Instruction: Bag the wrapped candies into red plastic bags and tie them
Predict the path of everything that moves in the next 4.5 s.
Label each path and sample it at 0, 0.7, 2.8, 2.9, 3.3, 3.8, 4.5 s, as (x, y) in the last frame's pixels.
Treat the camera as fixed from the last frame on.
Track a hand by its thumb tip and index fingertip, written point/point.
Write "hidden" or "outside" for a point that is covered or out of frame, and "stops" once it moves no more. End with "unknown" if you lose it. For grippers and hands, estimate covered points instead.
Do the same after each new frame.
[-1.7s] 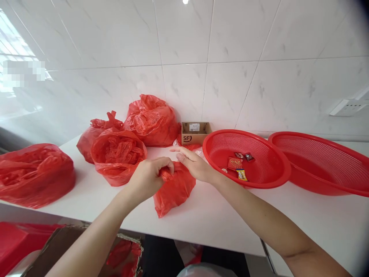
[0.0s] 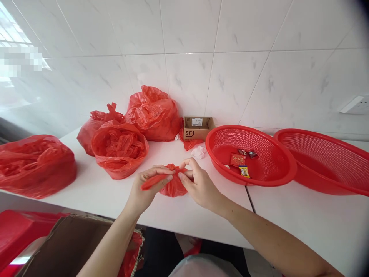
small red plastic bag: (172, 182) (168, 203) hidden (102, 275) stops
small red plastic bag: hidden hidden hidden hidden hidden (122, 152) (180, 195)
left hand: (172, 177)/(172, 174) (164, 182)/(168, 178) unknown
right hand: (180, 174)/(181, 171) (171, 178)/(170, 179) (168, 211)/(168, 213) (168, 211)/(168, 213) (166, 211)/(163, 214) (168, 211)/(164, 214) (184, 177)/(185, 181)

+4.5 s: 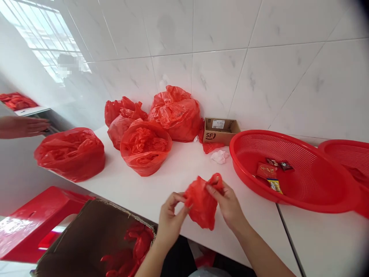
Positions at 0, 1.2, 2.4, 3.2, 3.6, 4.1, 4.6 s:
small red plastic bag: (202, 202) (201, 195) (217, 208) (215, 207) (211, 205) (213, 200) (212, 201)
red and gold candy packet: (267, 171) (267, 171) (264, 171) (272, 152) (225, 203) (229, 197) (229, 197)
left hand: (190, 203)/(186, 206) (173, 189)/(183, 185) (189, 197)/(187, 183) (186, 197)/(184, 183) (191, 201)/(185, 180) (186, 196)/(181, 177) (187, 218)/(181, 199)
right hand: (208, 183)/(208, 187) (232, 199)/(220, 199) (265, 182)/(261, 162) (274, 149)/(277, 145) (227, 198)/(220, 183) (252, 172)/(243, 166) (259, 174)/(259, 174)

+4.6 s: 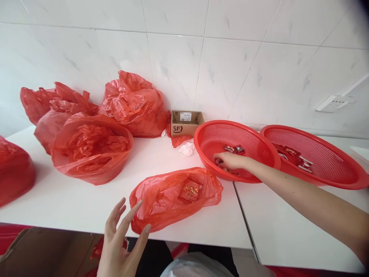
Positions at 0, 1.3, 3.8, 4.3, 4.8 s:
small red plastic bag: (175, 198) (177, 195) (160, 198) (155, 193) (169, 212)
left hand: (147, 225)/(141, 204) (150, 209)/(138, 187) unknown
right hand: (219, 161)/(218, 161) (227, 145)/(228, 137) (226, 145)/(221, 145) (224, 135)/(216, 136) (140, 159)/(131, 157)

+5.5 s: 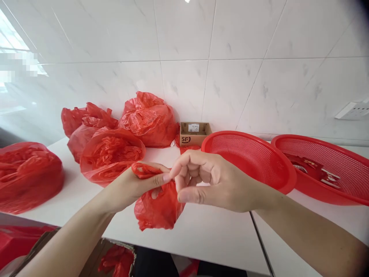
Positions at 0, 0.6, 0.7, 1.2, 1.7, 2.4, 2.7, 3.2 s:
small red plastic bag: (158, 205) (173, 207) (172, 206) (175, 184) (185, 219) (175, 195) (171, 226) (166, 219)
left hand: (172, 176)/(170, 189) (159, 173)/(172, 164) (161, 174)/(173, 161) (149, 190)/(159, 200) (179, 189)/(180, 202) (171, 193)/(168, 192) (163, 190)/(167, 186) (157, 200)/(165, 200)
right hand: (179, 185)/(177, 172) (171, 170)/(169, 177) (175, 163)/(178, 175) (187, 149)/(191, 157) (166, 176)/(165, 175) (183, 189)/(176, 181) (173, 202)/(173, 192) (173, 199)/(172, 204)

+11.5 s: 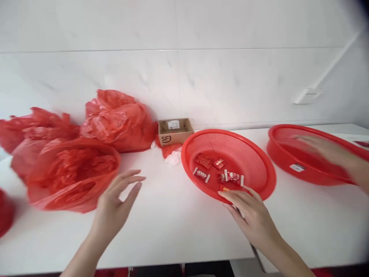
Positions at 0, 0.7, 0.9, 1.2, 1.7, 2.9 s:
small red plastic bag: hidden (55, 165) (35, 182) (138, 213) (168, 213) (170, 241)
red plastic colander basket: (229, 166) (213, 161) stops
left hand: (139, 183)/(142, 178) (52, 154)/(47, 160) (4, 185)/(8, 182) (111, 213)/(114, 217) (113, 212)/(109, 212) (111, 230)/(101, 228)
right hand: (227, 201)/(218, 193) (173, 213)/(164, 214) (166, 214)/(160, 206) (153, 216)/(155, 207) (195, 191)/(190, 196) (194, 168)/(188, 159)

